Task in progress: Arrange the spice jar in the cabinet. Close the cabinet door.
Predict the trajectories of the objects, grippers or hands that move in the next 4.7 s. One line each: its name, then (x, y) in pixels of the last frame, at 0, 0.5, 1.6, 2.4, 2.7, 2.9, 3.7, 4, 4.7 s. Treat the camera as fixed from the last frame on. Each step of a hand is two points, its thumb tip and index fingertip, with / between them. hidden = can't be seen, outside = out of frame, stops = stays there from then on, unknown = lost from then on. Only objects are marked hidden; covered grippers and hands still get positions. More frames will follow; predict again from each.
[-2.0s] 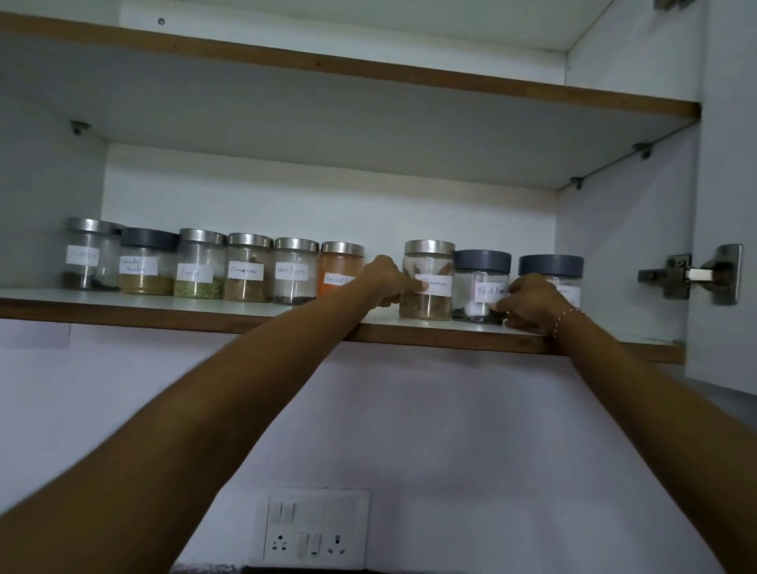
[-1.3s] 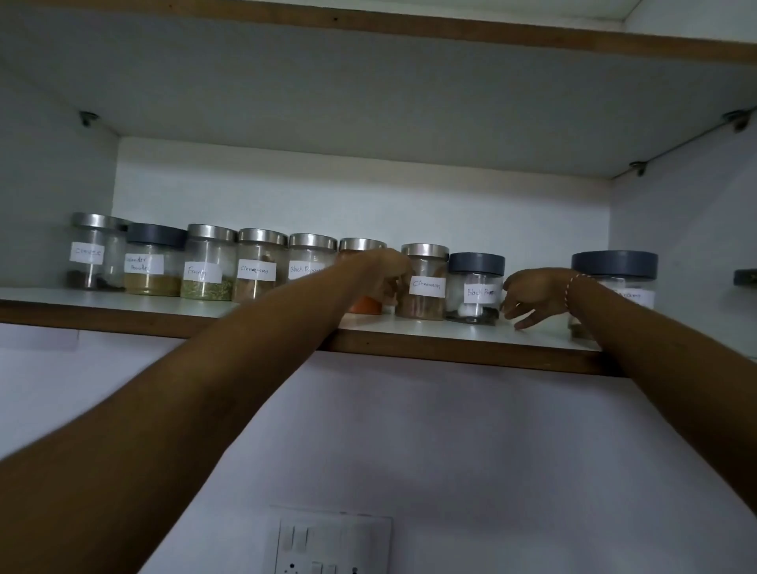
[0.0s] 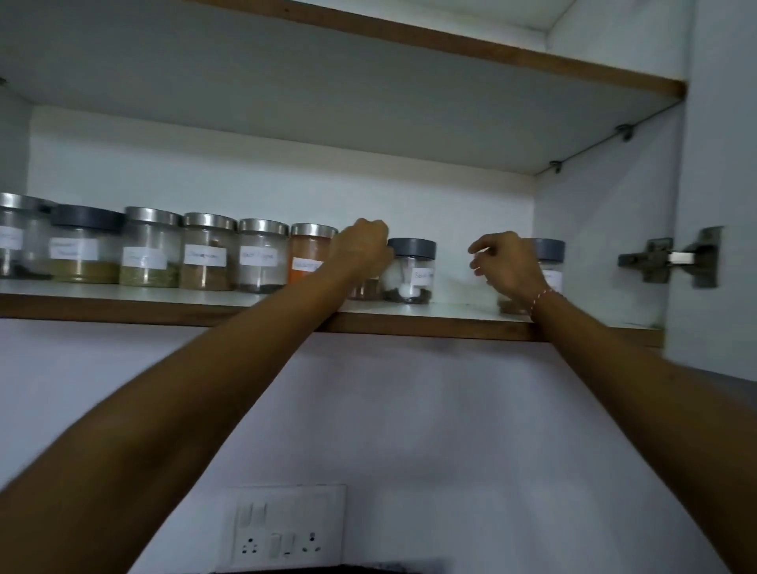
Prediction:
silver-lidded cinnamon jar: (368, 279) (362, 263) stops
grey-lidded garam masala jar: (535, 276) (535, 276) (539, 277) (481, 276) (470, 275) (471, 274) (474, 275) (494, 282) (494, 282)
left hand: (388, 244)/(380, 240) (420, 291)/(408, 259) (484, 298)/(462, 290) (472, 307)/(445, 303) (486, 296)/(465, 292) (498, 298)/(471, 299) (510, 303)/(458, 300) (505, 304)/(457, 300) outside/(733, 357)
right hand: (483, 255)/(471, 249) (463, 247)/(454, 236) (555, 230)/(553, 209) (497, 256)/(484, 243) (484, 267)/(474, 235) (483, 274)/(474, 237) (480, 276)/(465, 235) (512, 257)/(499, 218) outside

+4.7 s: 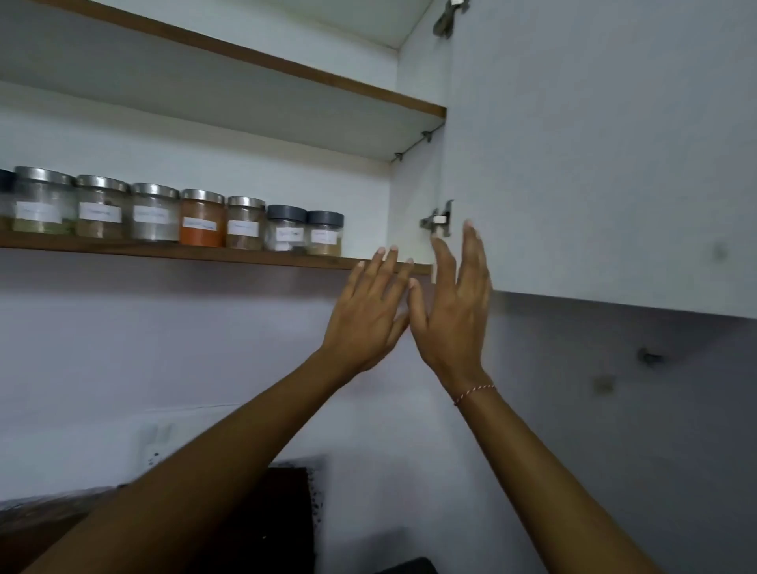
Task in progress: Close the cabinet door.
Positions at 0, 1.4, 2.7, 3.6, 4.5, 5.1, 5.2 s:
wooden cabinet door with white scuff: (603, 148) outside outside hidden hidden hidden hidden
left hand: (411, 303)/(404, 258) (725, 335)/(670, 175) (183, 313)/(174, 240) outside unknown
right hand: (416, 276)/(434, 235) (735, 231)/(753, 177) (183, 298)/(215, 253) outside/(4, 217) unknown

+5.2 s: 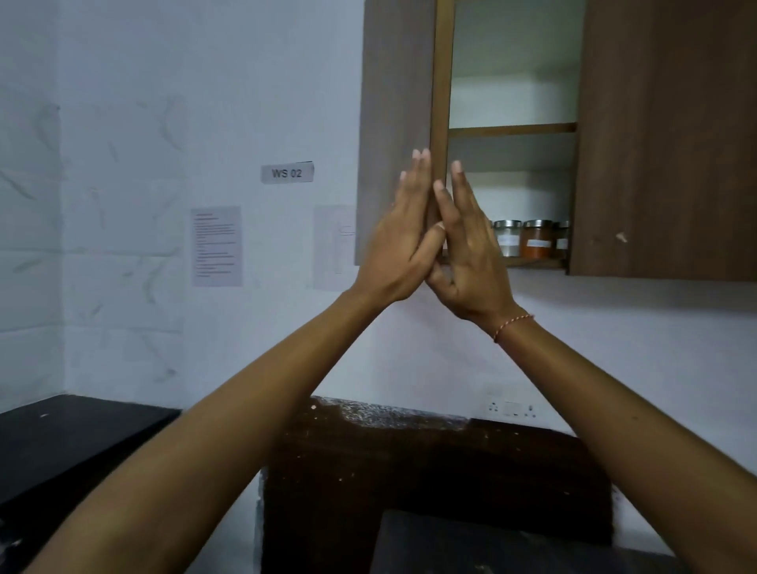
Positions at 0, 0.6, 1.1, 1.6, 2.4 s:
plain wooden cabinet door: (405, 130) (477, 143) (478, 162) (472, 173) (478, 173)
left hand: (438, 216)/(422, 146) (562, 306)/(551, 246) (567, 299)/(553, 250) (556, 296)/(543, 254) (551, 309)/(539, 267)
right hand: (420, 245)/(441, 179) (558, 272)/(565, 231) (552, 282)/(566, 239) (542, 282)/(559, 239) (554, 295)/(567, 252)

